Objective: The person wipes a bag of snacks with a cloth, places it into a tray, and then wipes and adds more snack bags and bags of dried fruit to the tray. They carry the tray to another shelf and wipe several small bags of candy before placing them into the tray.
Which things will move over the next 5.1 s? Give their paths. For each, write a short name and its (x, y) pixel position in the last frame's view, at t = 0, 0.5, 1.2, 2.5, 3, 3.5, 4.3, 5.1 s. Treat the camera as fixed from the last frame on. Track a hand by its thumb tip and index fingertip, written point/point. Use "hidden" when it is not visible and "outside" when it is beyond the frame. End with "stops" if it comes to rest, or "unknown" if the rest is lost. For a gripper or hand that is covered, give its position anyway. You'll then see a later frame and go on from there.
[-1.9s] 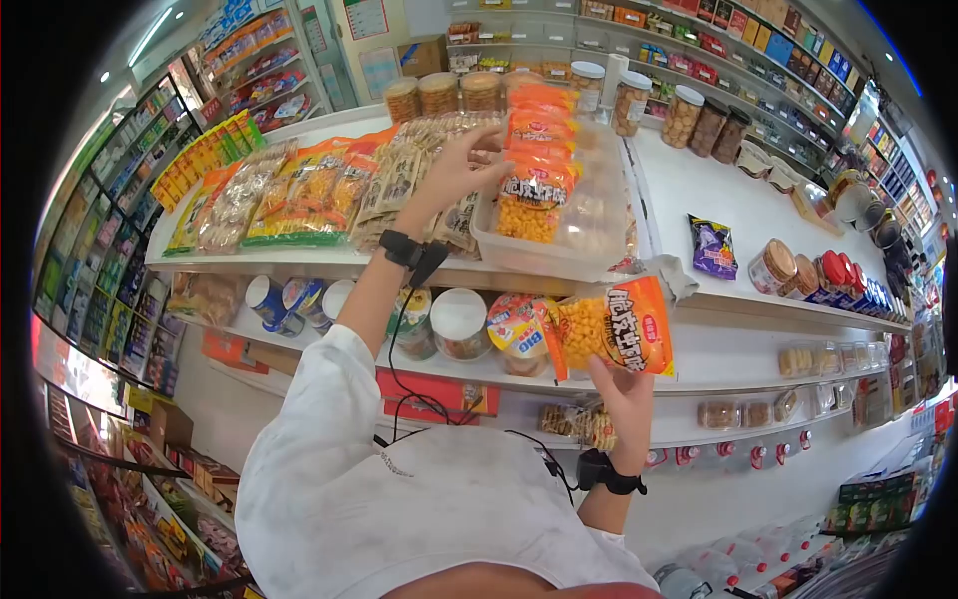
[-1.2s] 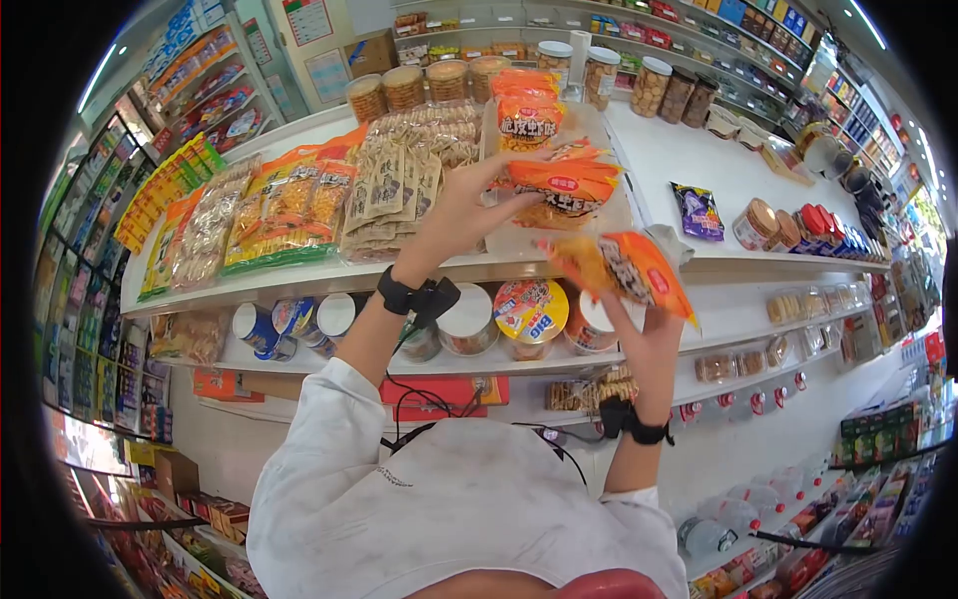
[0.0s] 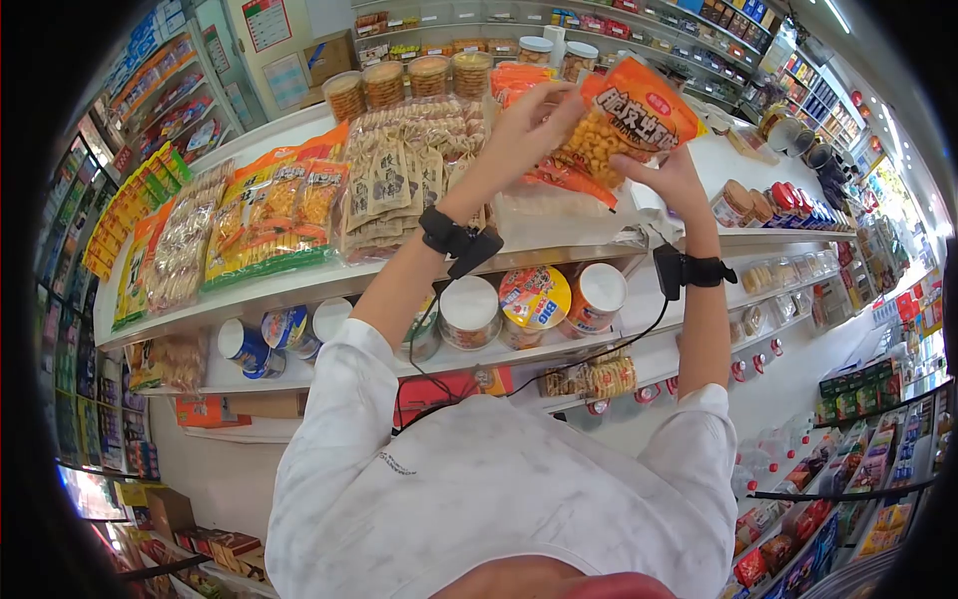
orange snack bags: (636, 120) (667, 85) (618, 89) (580, 99) (571, 101) (574, 108) (579, 118) (572, 133)
orange snack bags: (587, 157) (613, 113) (587, 128) (564, 134) (562, 140) (567, 145) (569, 148) hidden
orange snack bag: (529, 126) (529, 137) (516, 142) (513, 151) (513, 150) (516, 150) (520, 136) (518, 140)
left hand: (577, 106)/(575, 94) (559, 137)/(557, 139) (546, 177)/(557, 156) (533, 131)/(535, 87) (532, 129)/(535, 90) (511, 143)/(525, 122) (507, 123)/(525, 107) (319, 202)/(316, 195)
right hand: (613, 161)/(624, 120) (668, 102)/(663, 85) (623, 107)/(622, 86) (588, 113)/(588, 92) (581, 115)/(587, 90) (584, 123)/(592, 93) (579, 138)/(575, 121) (609, 166)/(601, 155)

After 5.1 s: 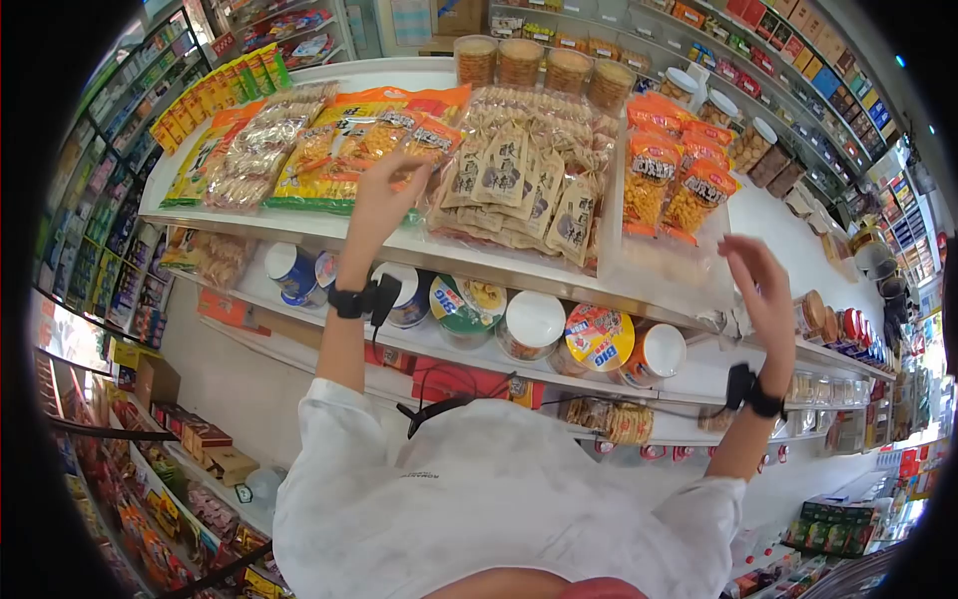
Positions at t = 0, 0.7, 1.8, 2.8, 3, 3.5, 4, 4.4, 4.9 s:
bunch of brown paper snack bags: (516, 183) (516, 183) (515, 178) (516, 184) (508, 187) (507, 181) (500, 184) (580, 141) (729, 205)
left hand: (428, 172)/(425, 162) (422, 184)/(423, 188) (466, 143)/(483, 146) (509, 197)/(503, 171) (506, 199)/(498, 173) (500, 199)/(494, 180) (480, 209)/(476, 174) (553, 217)/(536, 150) (714, 255)/(714, 206)
right hand: (734, 260)/(729, 243) (570, 364)/(569, 345) (497, 202)/(532, 182) (545, 209)/(573, 190) (546, 212)/(562, 192) (535, 204)/(555, 190) (537, 223)/(557, 191) (636, 241)/(669, 194) (741, 260)/(756, 236)

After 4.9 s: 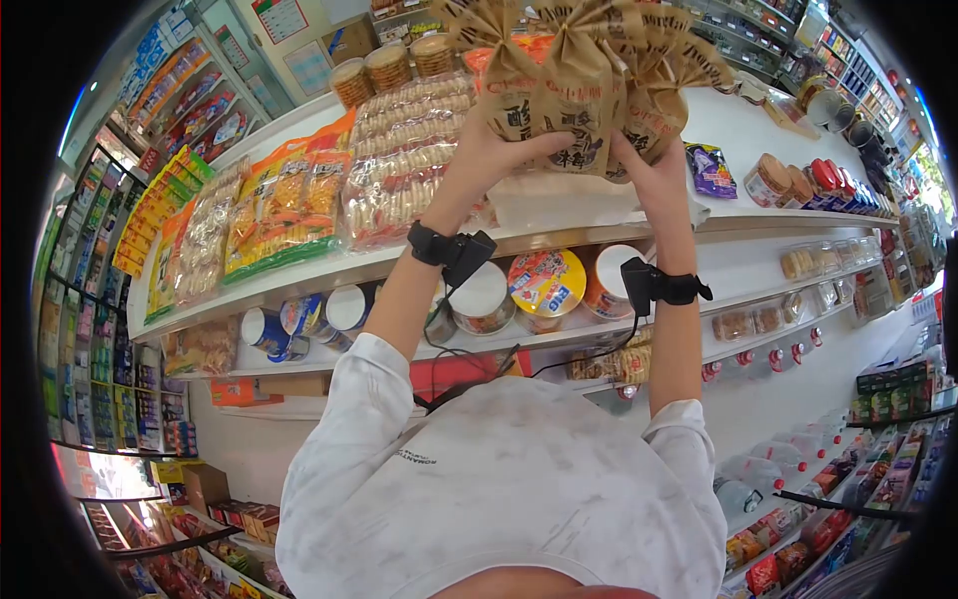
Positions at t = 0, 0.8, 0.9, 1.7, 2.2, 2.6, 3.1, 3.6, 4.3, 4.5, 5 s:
clear plastic tray: (572, 187) (572, 187) (572, 187) (572, 187) (572, 187) (572, 187) (572, 187) (520, 138) (446, 140) (444, 133) (470, 137)
bunch of brown paper snack bags: (581, 93) (559, 143) (559, 142) (570, 180) (574, 187) (571, 192) (530, 101) stops
left hand: (566, 144)/(549, 99) (544, 205)/(533, 159) (546, 204)/(531, 157) (556, 215)/(553, 163) (544, 237)/(553, 156) (542, 219)/(536, 148) (481, 191)/(468, 138) (479, 166)/(455, 136) (439, 217)/(414, 186) (353, 205)/(344, 182) (455, 167)/(454, 150)
right hand: (608, 137)/(621, 107) (591, 192)/(600, 139) (590, 190)/(598, 138) (609, 211)/(607, 160) (617, 219)/(609, 158) (608, 225)/(627, 147) (642, 232)/(647, 210) (603, 204)/(625, 184) (577, 114)/(567, 108) (571, 140)/(580, 121) (521, 195)/(568, 157)

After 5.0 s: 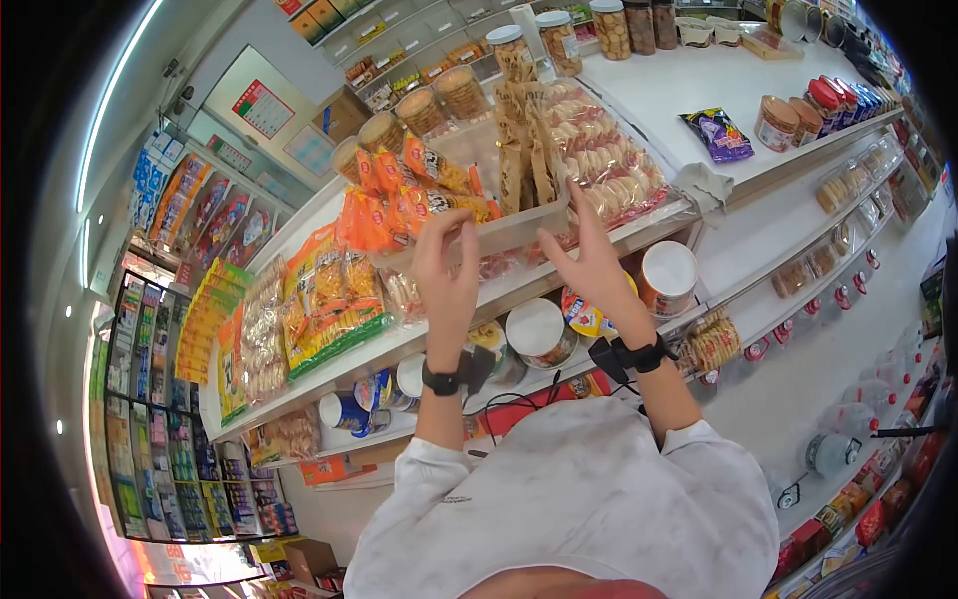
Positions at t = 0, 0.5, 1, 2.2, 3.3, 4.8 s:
clear plastic tray: (476, 195) (476, 182) (466, 206) stops
bunch of brown paper snack bags: (524, 142) (517, 148) (526, 143) (527, 129) stops
orange snack bag: (361, 277) hidden hidden hidden hidden (328, 368)
left hand: (471, 230)/(465, 214) (501, 181)/(486, 155) (493, 128)/(489, 128) (512, 165)/(516, 169) (314, 483)/(296, 474) (298, 379)/(296, 365)
right hand: (544, 235)/(576, 181) (569, 242)/(585, 200) (569, 231)/(574, 192) (573, 232)/(573, 201) (327, 333)/(324, 317) (334, 312)/(310, 293)

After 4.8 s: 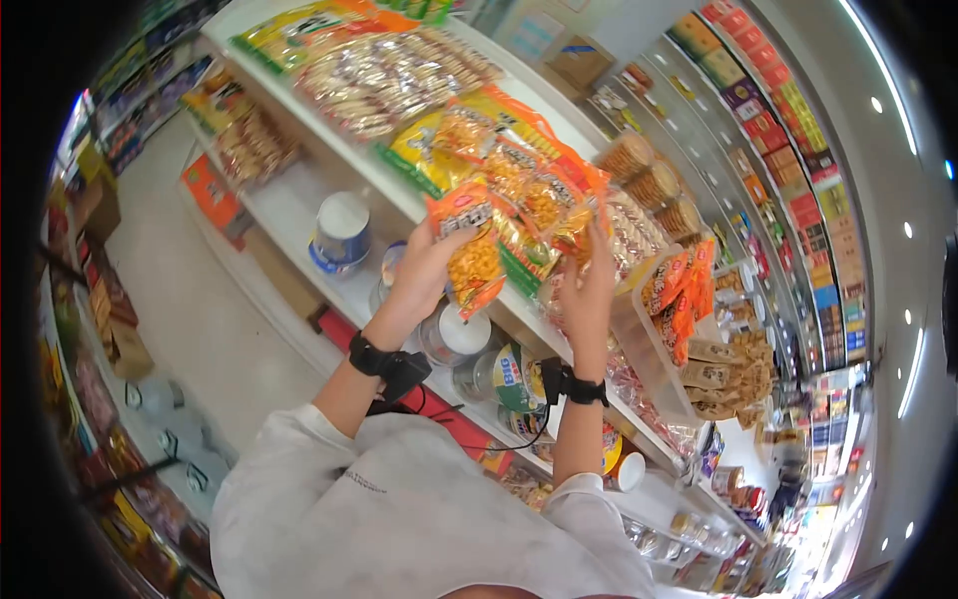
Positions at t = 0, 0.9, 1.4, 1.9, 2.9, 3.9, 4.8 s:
orange snack bag: (472, 247) (672, 381) (755, 401) (761, 325) (714, 318) (723, 348) (723, 348)
orange snack bag: (575, 225) (674, 386) (757, 399) (771, 323) (721, 315) (710, 319) (710, 319)
orange snack bag: hidden hidden (520, 174) (520, 174) (520, 174) (521, 173) (585, 296)
left hand: (471, 229)/(473, 206) (657, 405)/(664, 353) (690, 412)/(714, 372) (653, 372)/(665, 359) (618, 313)/(625, 308) (510, 191)/(498, 160) (571, 235)/(572, 235)
right hand: (572, 259)/(592, 225) (645, 421)/(710, 402) (729, 418)/(756, 411) (747, 336)/(765, 342) (697, 321)/(693, 324) (731, 349)/(731, 338) (577, 303)/(567, 295)

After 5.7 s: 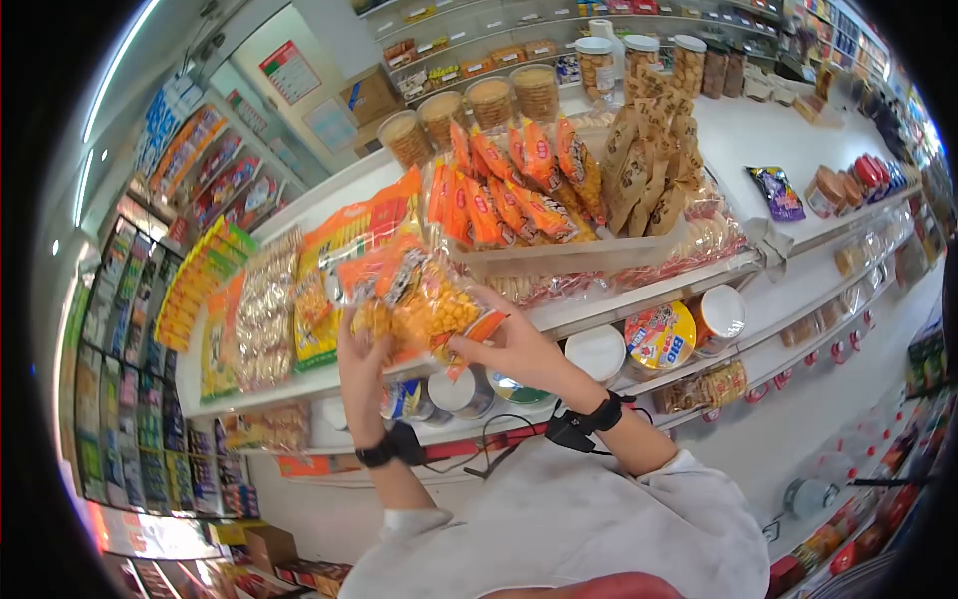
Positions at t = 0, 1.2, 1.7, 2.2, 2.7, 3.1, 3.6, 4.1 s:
orange snack bag: (442, 307) (560, 309) (678, 183) (647, 211) (599, 190) (576, 178) (559, 184) (566, 169)
orange snack bag: (371, 294) (566, 276) (638, 158) (588, 171) (574, 169) (577, 169) (569, 175) (572, 162)
left hand: (386, 340)/(363, 309) (556, 367)/(547, 307) (522, 253)/(433, 211) (520, 224)/(496, 210) (507, 218)/(507, 194) (540, 225)/(508, 210) (510, 213)/(500, 197) (523, 197)/(521, 173)
right hand: (455, 348)/(454, 290) (540, 353)/(560, 288) (638, 212)/(674, 168) (605, 222)/(637, 163) (590, 214)/(618, 163) (586, 203)/(611, 164) (575, 205)/(603, 162) (574, 181)/(599, 148)

